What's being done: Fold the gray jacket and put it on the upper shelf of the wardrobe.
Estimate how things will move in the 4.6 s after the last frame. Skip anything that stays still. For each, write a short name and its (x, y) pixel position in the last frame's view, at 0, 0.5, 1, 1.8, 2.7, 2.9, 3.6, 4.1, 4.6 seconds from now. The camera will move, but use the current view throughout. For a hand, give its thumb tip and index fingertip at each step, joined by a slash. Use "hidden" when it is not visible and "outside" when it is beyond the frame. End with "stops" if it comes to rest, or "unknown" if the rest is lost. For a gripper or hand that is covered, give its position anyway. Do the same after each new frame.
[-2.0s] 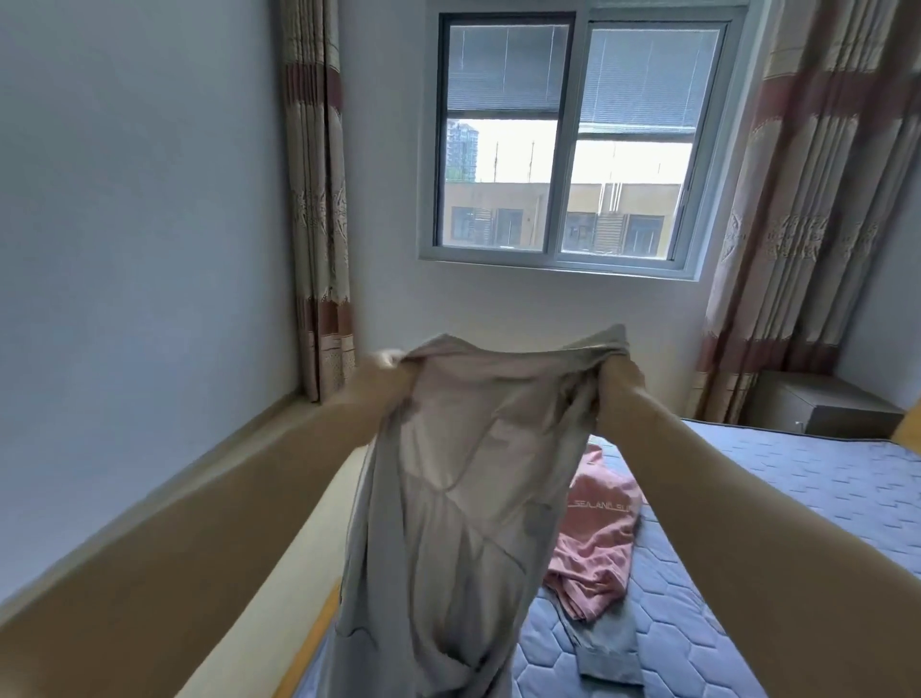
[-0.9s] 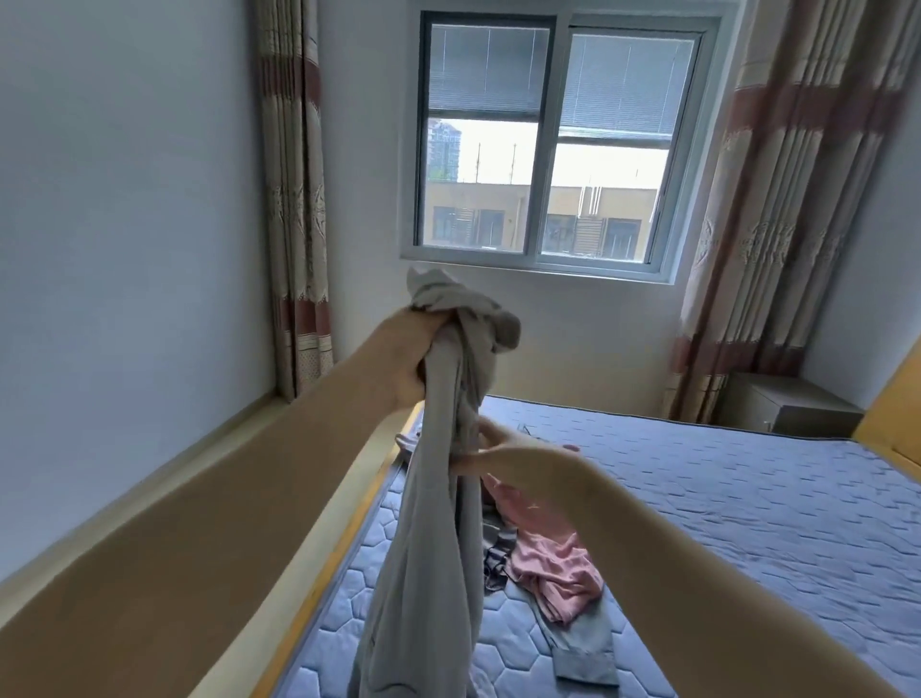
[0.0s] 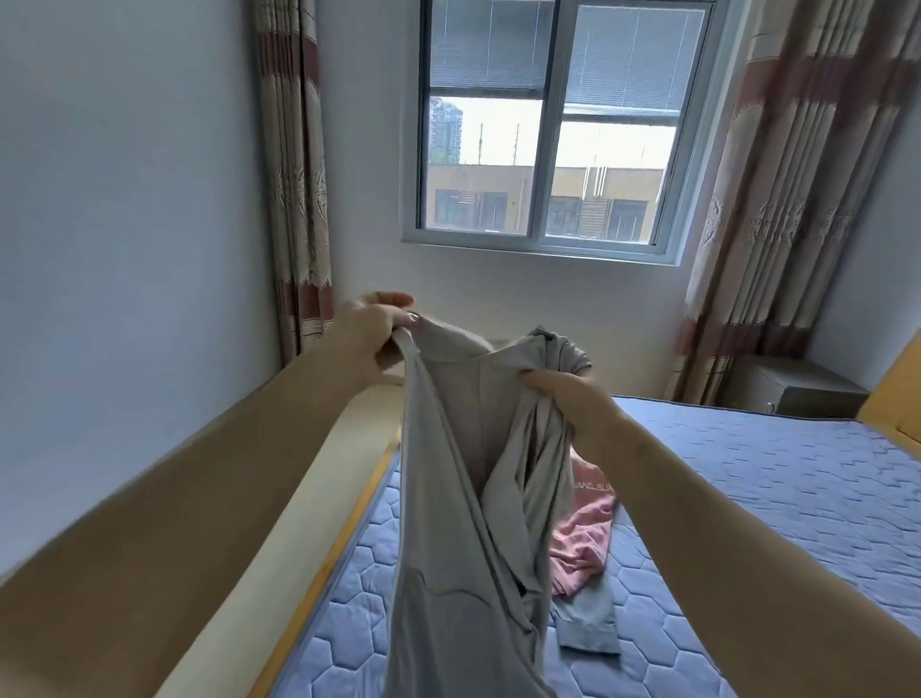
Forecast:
light gray hooded jacket: (475, 540) (459, 536) (475, 544) (488, 535) (515, 612) (486, 611) (462, 651) (459, 650) (463, 642)
left hand: (412, 326)/(416, 305) (380, 305)/(396, 277) (440, 356)/(463, 340) (417, 308)/(426, 325) (447, 455)/(456, 463) (442, 459)/(453, 465) (391, 670)/(377, 670) (350, 661)/(355, 668) (407, 688)/(402, 688)
right hand: (515, 377)/(518, 362) (539, 357)/(544, 332) (478, 388)/(479, 366) (582, 328)/(585, 313) (555, 461)/(557, 451) (532, 475)/(531, 460) (438, 674)/(437, 669) outside outside/(476, 697)

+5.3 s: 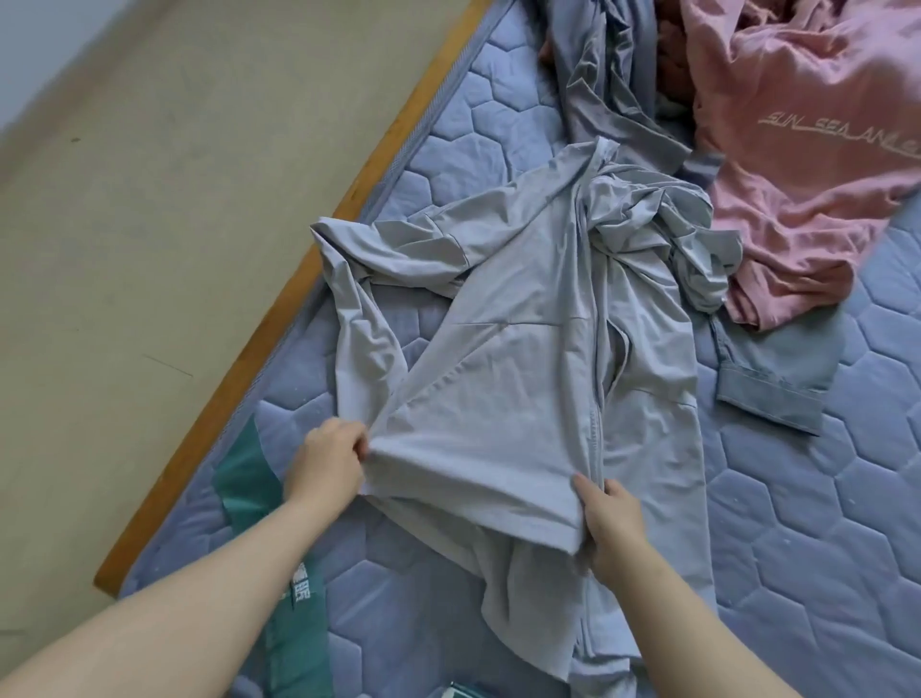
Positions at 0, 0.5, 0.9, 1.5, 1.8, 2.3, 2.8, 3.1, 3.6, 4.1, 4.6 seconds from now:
light gray hooded jacket: (554, 381) (541, 383) (527, 396) (523, 384) (523, 397) (507, 447) (501, 445) (518, 441) (511, 447) (542, 473) (529, 457)
left hand: (345, 444)/(369, 451) (372, 492)/(371, 475) (292, 492)/(304, 487) (323, 481)/(323, 472) (325, 504)/(320, 487) (264, 573)/(245, 583) (486, 558)/(487, 560) (578, 557)/(579, 559) (524, 505)/(526, 500) (635, 611)/(640, 611) (594, 606)/(570, 589)
right hand: (573, 475)/(567, 479) (554, 523)/(550, 519) (483, 569)/(480, 593) (485, 568)/(487, 565) (443, 577)/(448, 573) outside (661, 630)/(707, 646) (688, 611)/(709, 613) (603, 654)/(608, 656) (862, 671)/outside (620, 685)/(630, 649)

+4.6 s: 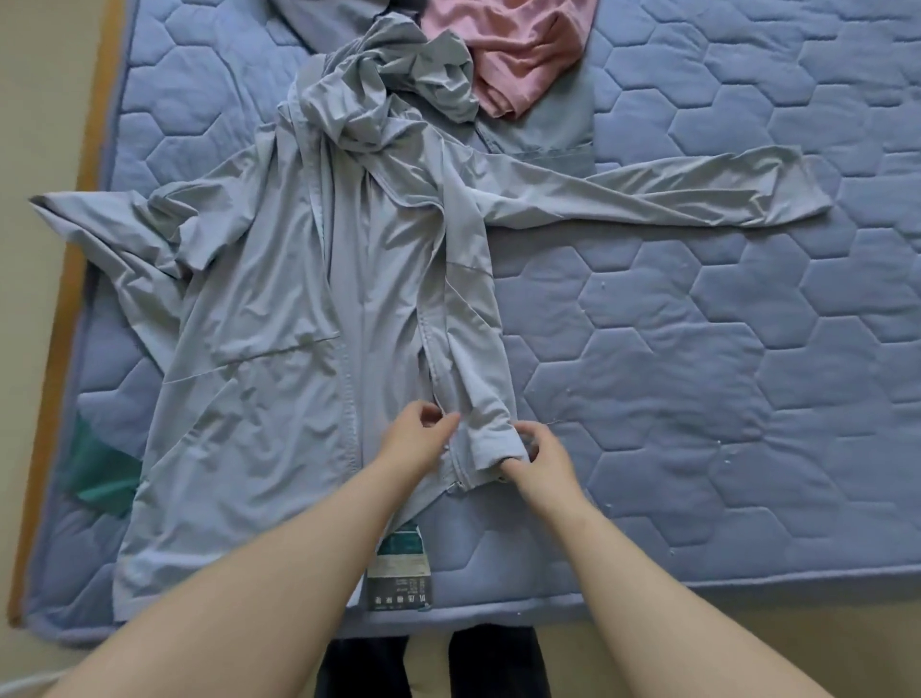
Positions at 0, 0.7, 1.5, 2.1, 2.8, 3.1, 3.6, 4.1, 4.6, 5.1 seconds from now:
light gray hooded jacket: (343, 317) (336, 318) (365, 329) (360, 322) (358, 330) (352, 327) (358, 331) (364, 305) (335, 268) (342, 284)
left hand: (457, 411)/(443, 412) (437, 368)/(458, 391) (401, 479)/(394, 460) (379, 468)/(386, 466) (390, 536)/(391, 546) (384, 449)/(365, 471) (362, 250)/(375, 245) (351, 120)/(356, 124) (298, 68)/(284, 50) (288, 118)/(295, 104)
right hand: (500, 458)/(499, 428) (482, 444)/(486, 422) (581, 531)/(573, 541) (471, 535)/(472, 538) (502, 571)/(502, 581) (520, 474)/(514, 486) (455, 285)/(446, 279) (384, 262)/(400, 233) (360, 221)/(361, 218) (355, 239)/(354, 231)

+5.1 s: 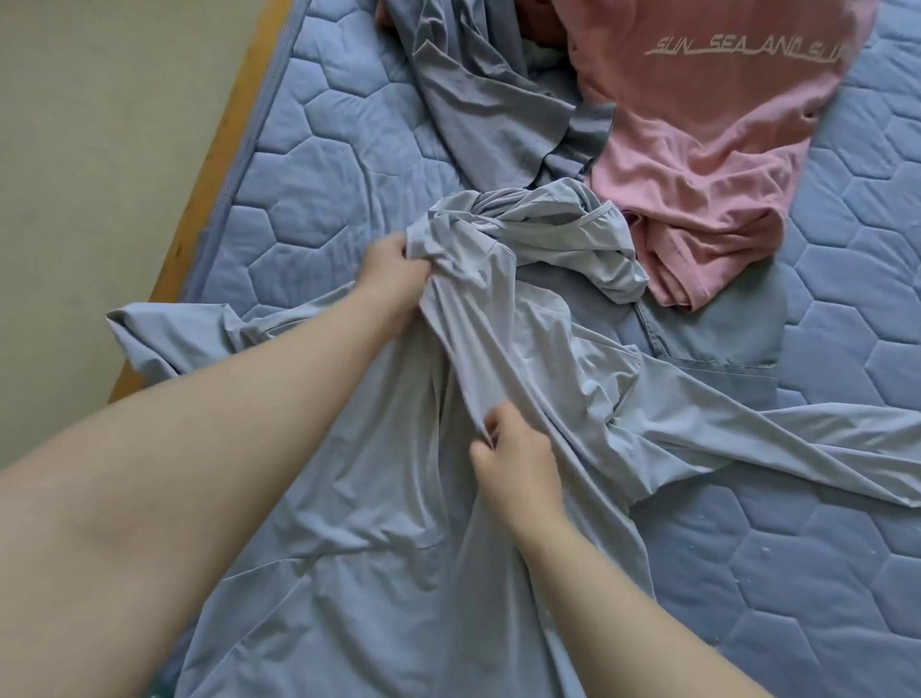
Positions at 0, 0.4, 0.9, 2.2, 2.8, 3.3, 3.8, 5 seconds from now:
light gray hooded jacket: (453, 496) (443, 498) (437, 502) (243, 593) outside outside hidden (426, 494)
left hand: (430, 270)/(440, 250) (414, 291)/(409, 295) (380, 406)/(390, 371) outside outside outside unknown
right hand: (479, 438)/(482, 430) (475, 406)/(459, 391) (477, 366)/(476, 335) (47, 437)/outside outside outside unknown

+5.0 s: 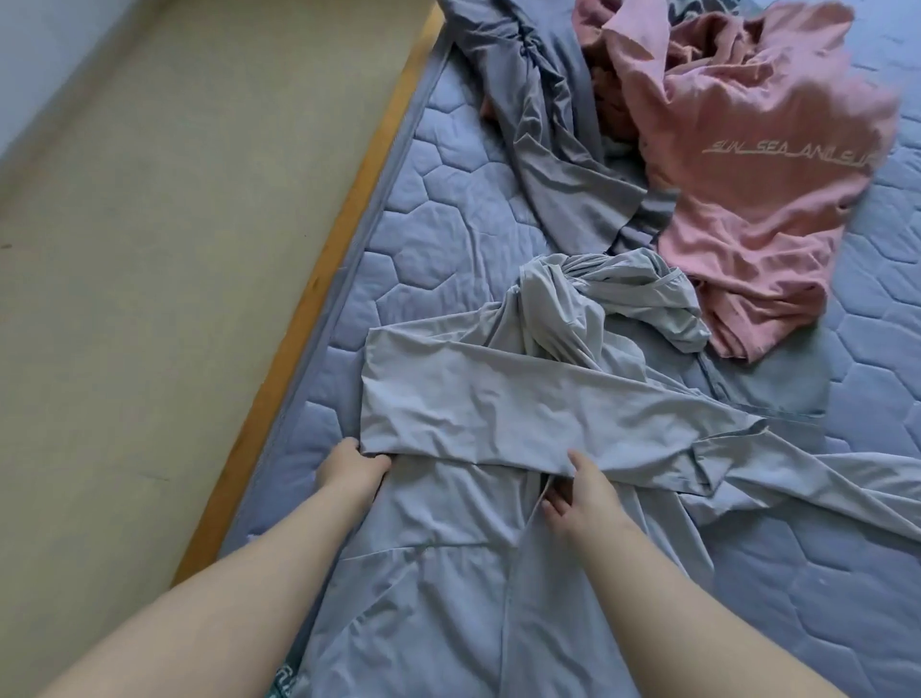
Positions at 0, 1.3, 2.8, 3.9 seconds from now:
light gray hooded jacket: (518, 504) (552, 511) (660, 498) (806, 581)
left hand: (385, 456)/(374, 461) (639, 482)/(632, 446) (820, 458)/(794, 410) (898, 421)/(868, 410)
right hand: (557, 451)/(554, 463) (851, 510)/(831, 500) outside outside

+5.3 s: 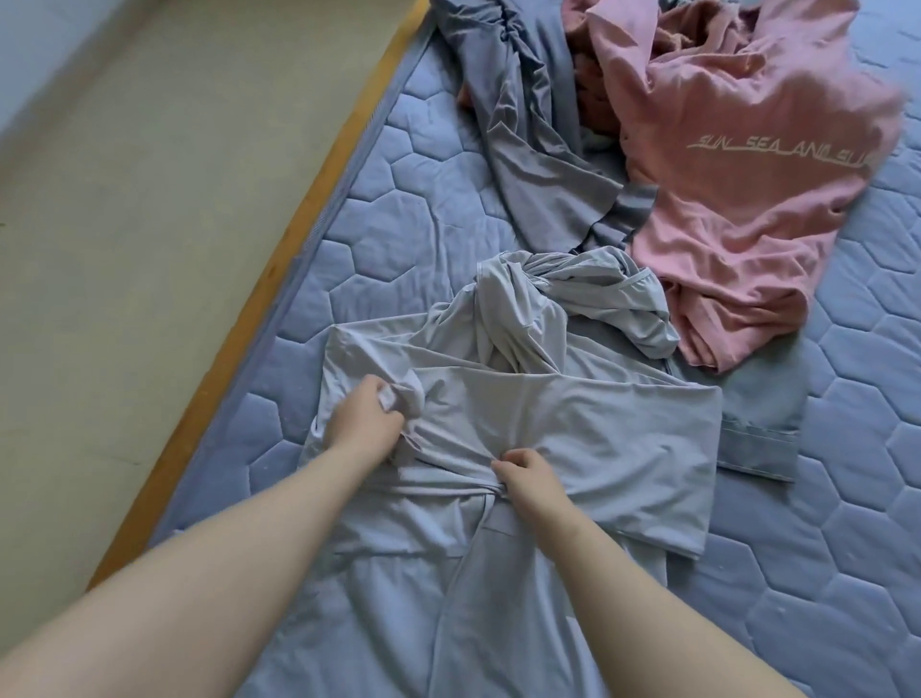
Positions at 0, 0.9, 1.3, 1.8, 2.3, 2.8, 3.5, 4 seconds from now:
light gray hooded jacket: (497, 504) (495, 458) (503, 474) (487, 482) (511, 472) (509, 498) (476, 543) (483, 541)
left hand: (384, 412)/(387, 398) (479, 432)/(483, 359) (477, 399)/(473, 358) (588, 175)/(581, 160) (437, 129)/(427, 127) (482, 194)/(511, 163) (435, 439)/(402, 444) (397, 476)/(386, 450)
right hand: (490, 463)/(493, 458) (603, 283)/(618, 265) (667, 181)/(671, 187) (605, 133)/(547, 43) (736, 160)/(741, 161) (681, 234)/(678, 218) (548, 467)/(552, 480) (584, 525)/(583, 516)

